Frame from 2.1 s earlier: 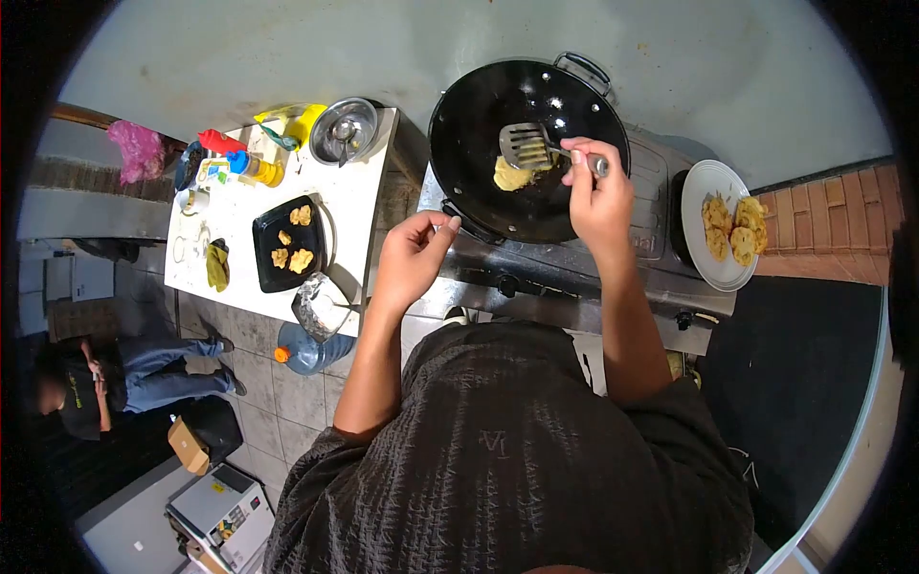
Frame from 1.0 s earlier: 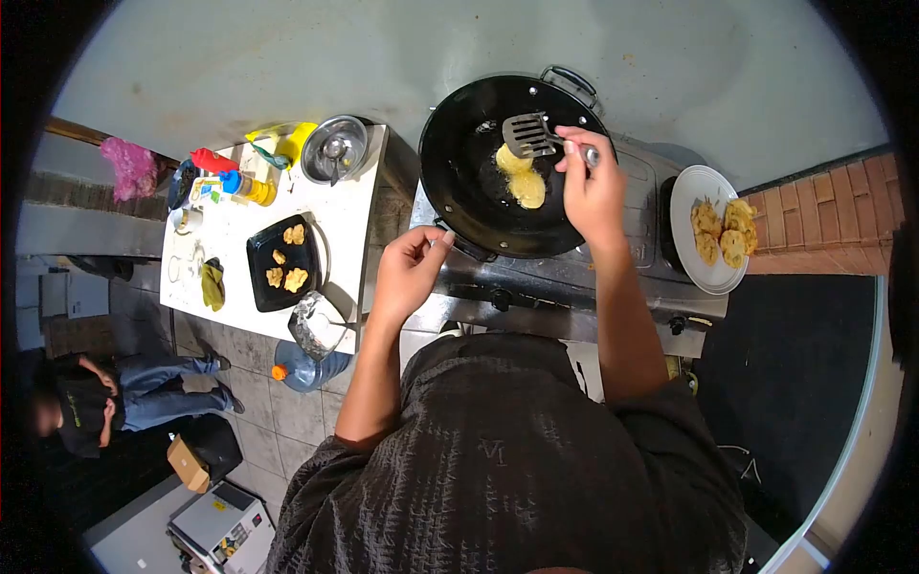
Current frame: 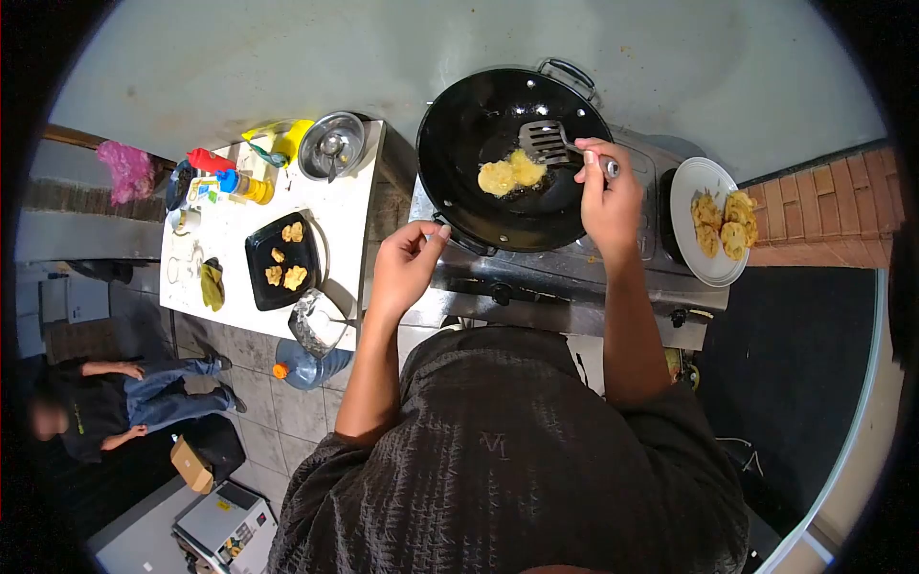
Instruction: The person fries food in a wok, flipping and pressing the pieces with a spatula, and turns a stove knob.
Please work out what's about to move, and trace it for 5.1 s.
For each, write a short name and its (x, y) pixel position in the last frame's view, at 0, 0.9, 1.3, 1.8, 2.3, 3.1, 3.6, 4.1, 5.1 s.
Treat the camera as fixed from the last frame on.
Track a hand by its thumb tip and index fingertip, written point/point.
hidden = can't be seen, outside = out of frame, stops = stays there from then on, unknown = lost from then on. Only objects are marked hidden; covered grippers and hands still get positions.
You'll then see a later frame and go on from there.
slotted metal spatula: (564, 148) (597, 184) (610, 206) (597, 234) (590, 203) (586, 161) (550, 166) (569, 140) (571, 143)
round yellow fritter: (526, 168) (526, 168) (526, 168) (526, 168) (526, 168) (526, 168) (545, 154) (530, 162) (530, 162)
left hand: (443, 234)/(442, 242) (457, 214)/(455, 225) (455, 213)/(453, 222) (442, 235)/(440, 242) (428, 230)/(429, 239) (436, 217)/(437, 228) (441, 220)/(441, 232) (443, 220)/(443, 228) (438, 227)/(440, 237)
right hand: (591, 154)/(588, 147) (642, 193)/(645, 192) (669, 231)/(669, 228) (660, 268)/(659, 266) (637, 236)/(638, 231) (606, 179)/(607, 172) (572, 183)/(571, 178) (597, 156)/(596, 153) (608, 152)/(605, 148)

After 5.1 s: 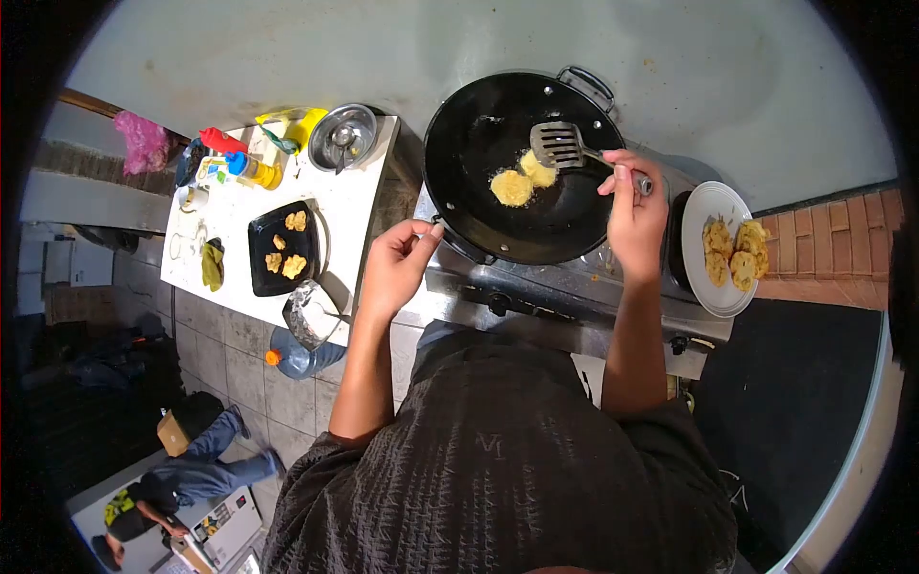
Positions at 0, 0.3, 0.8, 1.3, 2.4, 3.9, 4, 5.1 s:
slotted metal spatula: (583, 154) (575, 152) (573, 149) (546, 160) (622, 178) (558, 158) (565, 156) (551, 175)
round yellow fritter: (538, 168) (538, 168) (538, 168) (539, 170) (513, 157) stops
left hand: (437, 230)/(438, 240) (435, 231)/(437, 239) (434, 234)/(435, 241) (441, 224)/(439, 234) (456, 203)/(454, 215) (415, 203)/(414, 215) stops
right hand: (621, 167)/(618, 162) (608, 162)/(605, 160) (606, 162)/(602, 158) (578, 172)/(575, 170) (651, 198)/(650, 193) (584, 164)/(582, 160) (590, 163)/(588, 160) (587, 181)/(584, 179)

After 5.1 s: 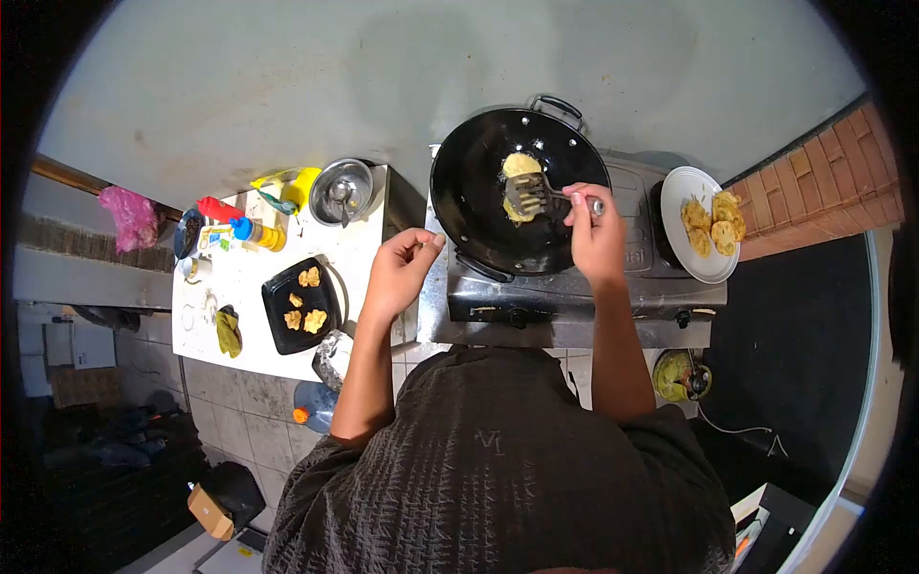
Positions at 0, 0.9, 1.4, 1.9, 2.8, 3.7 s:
slotted metal spatula: (549, 195) (570, 201) (560, 175) (540, 181) (567, 180) (561, 184)
round yellow fritter: (520, 168) (520, 168) (520, 168) (503, 194) (509, 206) (509, 206)
round yellow fritter: (520, 205) (527, 217) (527, 214) (527, 214) (530, 194) (515, 170)
right hand: (579, 195)/(575, 193) (600, 194)/(598, 193) (591, 174)/(584, 171) (568, 178)/(565, 176) (594, 179)/(590, 176) (585, 191)/(584, 186)

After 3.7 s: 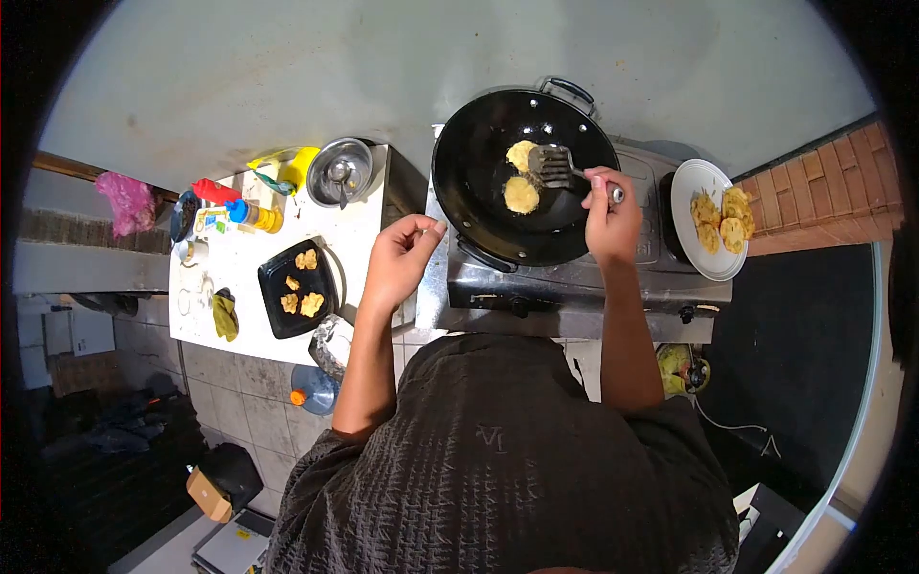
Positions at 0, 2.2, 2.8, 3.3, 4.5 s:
slotted metal spatula: (572, 172) (586, 164) (571, 162) (548, 155) (549, 163)
round yellow fritter: (523, 155) (529, 169) (519, 169) (489, 166) (509, 188)
right hand: (596, 181)/(595, 175) (619, 167)/(617, 163) (599, 132)/(603, 135) (587, 122)/(592, 127) (577, 154)/(579, 152)

